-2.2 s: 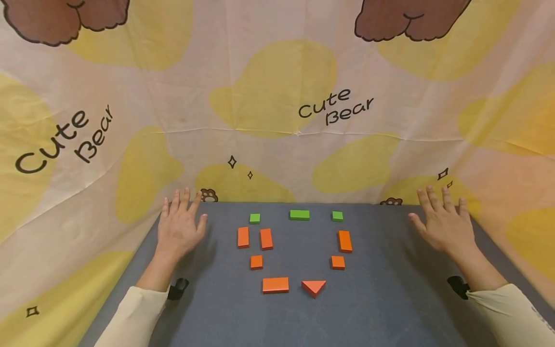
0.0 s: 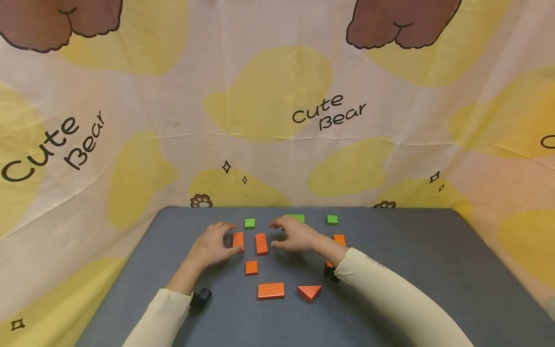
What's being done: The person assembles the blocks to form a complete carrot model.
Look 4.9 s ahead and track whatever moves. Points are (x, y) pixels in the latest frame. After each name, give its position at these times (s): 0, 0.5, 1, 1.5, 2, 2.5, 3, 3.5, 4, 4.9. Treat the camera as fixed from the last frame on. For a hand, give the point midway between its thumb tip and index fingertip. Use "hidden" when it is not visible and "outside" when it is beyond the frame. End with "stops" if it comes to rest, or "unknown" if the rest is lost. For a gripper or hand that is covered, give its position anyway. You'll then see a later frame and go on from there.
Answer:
orange rectangular block: (238, 242) (238, 241) (238, 242) (238, 242) (247, 242) (272, 242) (278, 242) stops
orange rectangular block: (261, 244) (260, 244) (261, 245) (278, 243) (290, 242) stops
left hand: (235, 237) (236, 241) (237, 243) (237, 243) (245, 242) (271, 243) (276, 244) stops
right hand: (268, 236) (258, 244) (258, 246) (275, 244) (288, 244) (287, 244) (285, 244) (285, 244) (300, 237) (332, 246)

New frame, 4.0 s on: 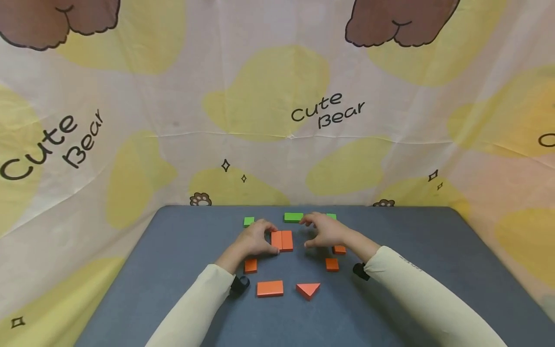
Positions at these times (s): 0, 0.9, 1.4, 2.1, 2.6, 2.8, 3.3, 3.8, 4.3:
orange rectangular block: (340, 248) (338, 242) (311, 240) (297, 240) stops
right hand: (299, 235) (331, 244) (306, 242) (290, 241) (289, 241) (290, 235) (291, 220) stops

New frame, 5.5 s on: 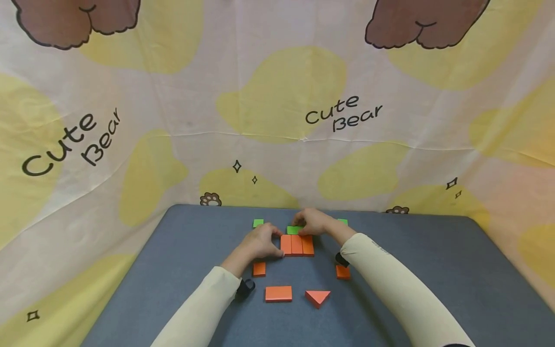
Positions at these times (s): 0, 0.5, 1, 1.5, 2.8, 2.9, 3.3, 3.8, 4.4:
small green square block: (343, 222) (342, 222) (342, 222) (341, 222) (317, 222) (315, 222) stops
right hand: (293, 231) (297, 229) (316, 221) (334, 220) (315, 223) (313, 223) (309, 224) (308, 223) (310, 240)

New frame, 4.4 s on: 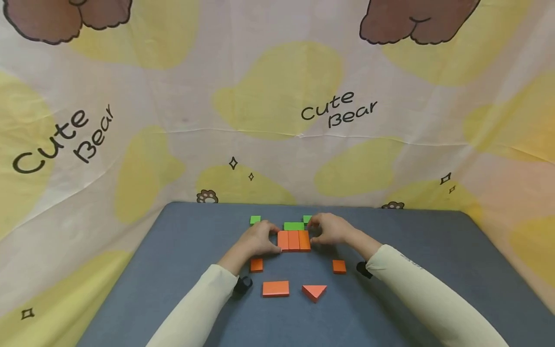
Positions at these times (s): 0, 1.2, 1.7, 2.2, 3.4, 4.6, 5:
small green square block: (255, 220) (255, 220) (256, 220) (274, 218) (279, 219) stops
left hand: (278, 242) (255, 218) (254, 221) (270, 220) (275, 220) (254, 268) (256, 268)

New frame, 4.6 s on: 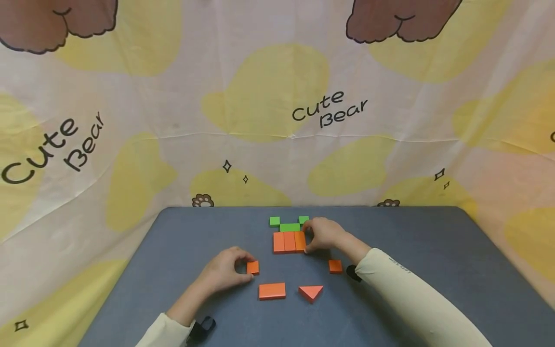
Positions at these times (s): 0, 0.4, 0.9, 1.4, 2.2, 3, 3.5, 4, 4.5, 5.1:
small orange square block: (253, 268) (255, 268) (271, 262) (282, 260) stops
small orange square block: (335, 266) (335, 266) (335, 266) (335, 266) (335, 265) (302, 255) (295, 256) stops
left hand: (250, 270) (252, 270) (267, 264) (278, 262) (280, 259) (280, 259) (280, 259) (280, 259) (277, 264) (271, 293)
right hand: (300, 243) (300, 243) (301, 243) (313, 252) (331, 267) (298, 257) (291, 257) (291, 256) (293, 251) (296, 244)

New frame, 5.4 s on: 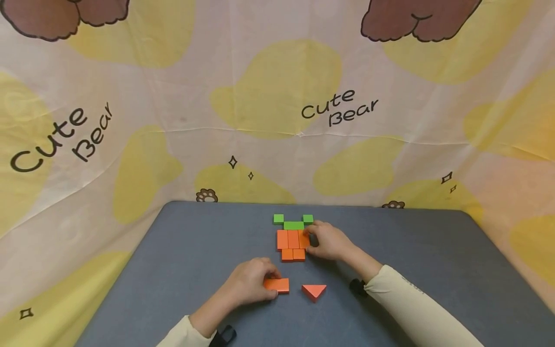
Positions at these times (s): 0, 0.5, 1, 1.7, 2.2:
orange rectangular block: (277, 285) (290, 271) (295, 265) stops
orange triangular block: (314, 290) (314, 290) (314, 290) (314, 289) (297, 278)
left hand: (275, 288) (287, 272) (293, 267) (293, 267) (277, 263)
right hand: (302, 243) (310, 252) (314, 274) (309, 294) (294, 282)

